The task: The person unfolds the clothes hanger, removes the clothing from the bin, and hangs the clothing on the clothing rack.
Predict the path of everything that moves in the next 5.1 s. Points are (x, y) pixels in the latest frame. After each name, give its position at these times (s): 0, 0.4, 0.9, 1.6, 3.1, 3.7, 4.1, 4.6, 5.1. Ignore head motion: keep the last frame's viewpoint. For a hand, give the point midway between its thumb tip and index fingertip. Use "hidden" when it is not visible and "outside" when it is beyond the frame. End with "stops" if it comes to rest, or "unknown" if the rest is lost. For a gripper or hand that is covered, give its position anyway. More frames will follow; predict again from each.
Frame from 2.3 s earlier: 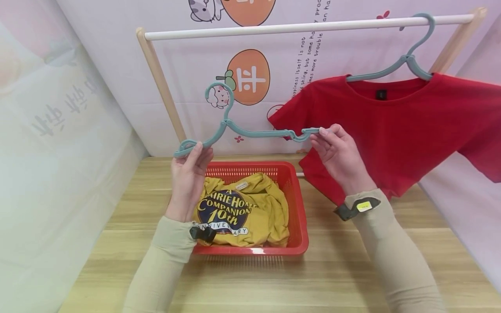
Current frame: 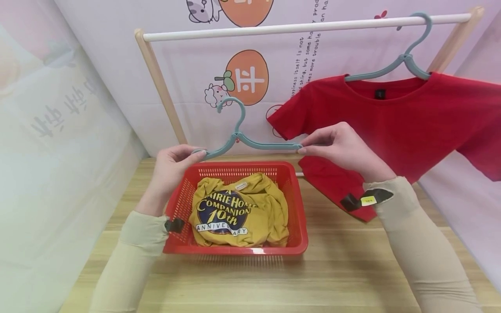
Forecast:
teal folding clothes hanger: (236, 136) (243, 131) (247, 133) (257, 118) (275, 123) (279, 126) (283, 125) (301, 122) (303, 126)
left hand: (209, 152) (191, 143) (182, 134) (172, 137) (187, 143) (193, 145) (201, 148) (220, 155) (218, 169)
right hand: (305, 148) (310, 146) (314, 148) (321, 140) (283, 125) (282, 128) (286, 123) (305, 118) (307, 121)

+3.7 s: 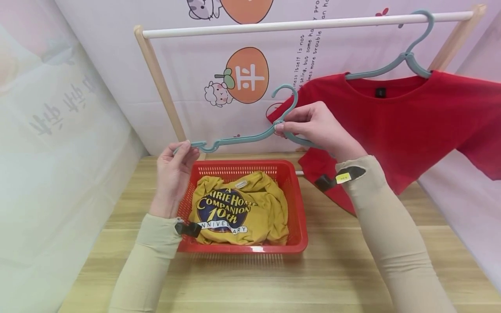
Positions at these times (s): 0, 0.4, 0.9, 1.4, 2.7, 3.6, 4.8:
teal folding clothes hanger: (279, 124) (283, 123) (302, 120) (303, 124) (304, 131) (319, 123) (324, 109)
yellow printed T-shirt: (239, 209) (239, 209) (239, 209) (239, 209) (239, 208) (237, 195) (233, 184)
left hand: (193, 143) (201, 146) (220, 154) (218, 167) (222, 171) (212, 130) (221, 103)
right hand: (282, 126) (286, 121) (305, 116) (308, 119) (308, 127) (325, 118) (328, 103)

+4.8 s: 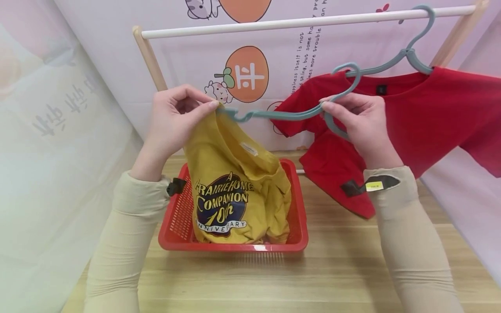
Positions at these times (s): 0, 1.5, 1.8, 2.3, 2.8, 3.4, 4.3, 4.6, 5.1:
teal folding clothes hanger: (324, 107) (304, 118) (317, 114) (321, 112) (317, 114) (310, 119) (286, 124) (287, 121) (282, 122)
left hand: (220, 103) (240, 116) (219, 106) (203, 121) (209, 106) (229, 127) (255, 123) (255, 127) (259, 129)
right hand: (328, 101) (311, 112) (322, 108) (327, 106) (323, 107) (316, 113) (290, 118) stops

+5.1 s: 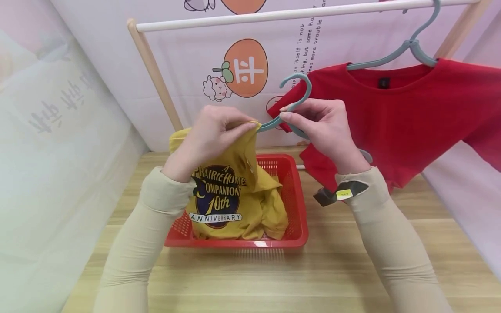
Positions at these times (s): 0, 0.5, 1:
teal folding clothes hanger: (283, 117) (291, 111) (274, 55)
left hand: (260, 125) (258, 128) (244, 100)

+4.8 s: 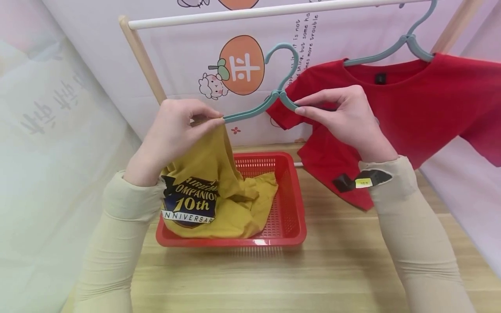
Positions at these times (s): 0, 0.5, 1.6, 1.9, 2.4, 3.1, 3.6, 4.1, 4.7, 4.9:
teal folding clothes hanger: (279, 94) (287, 89) (262, 94) (249, 74) (241, 75) (228, 116) (224, 116) (235, 109) (255, 97) (249, 90)
yellow printed T-shirt: (210, 187) (208, 186) (216, 179) (214, 176) (219, 172) (239, 175) (236, 175) (237, 174) (246, 168) (245, 167)
left hand: (227, 119) (220, 116) (246, 113) (238, 100) (230, 104) (216, 136) (212, 136) (223, 128) (238, 118) (233, 113)
right hand: (304, 105) (311, 102) (288, 106) (286, 108) (280, 149) (334, 115) (333, 116) (322, 110) (280, 106) (291, 108)

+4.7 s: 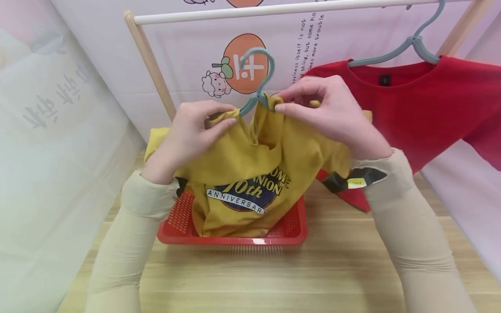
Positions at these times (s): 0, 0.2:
right hand: (283, 105) (294, 108)

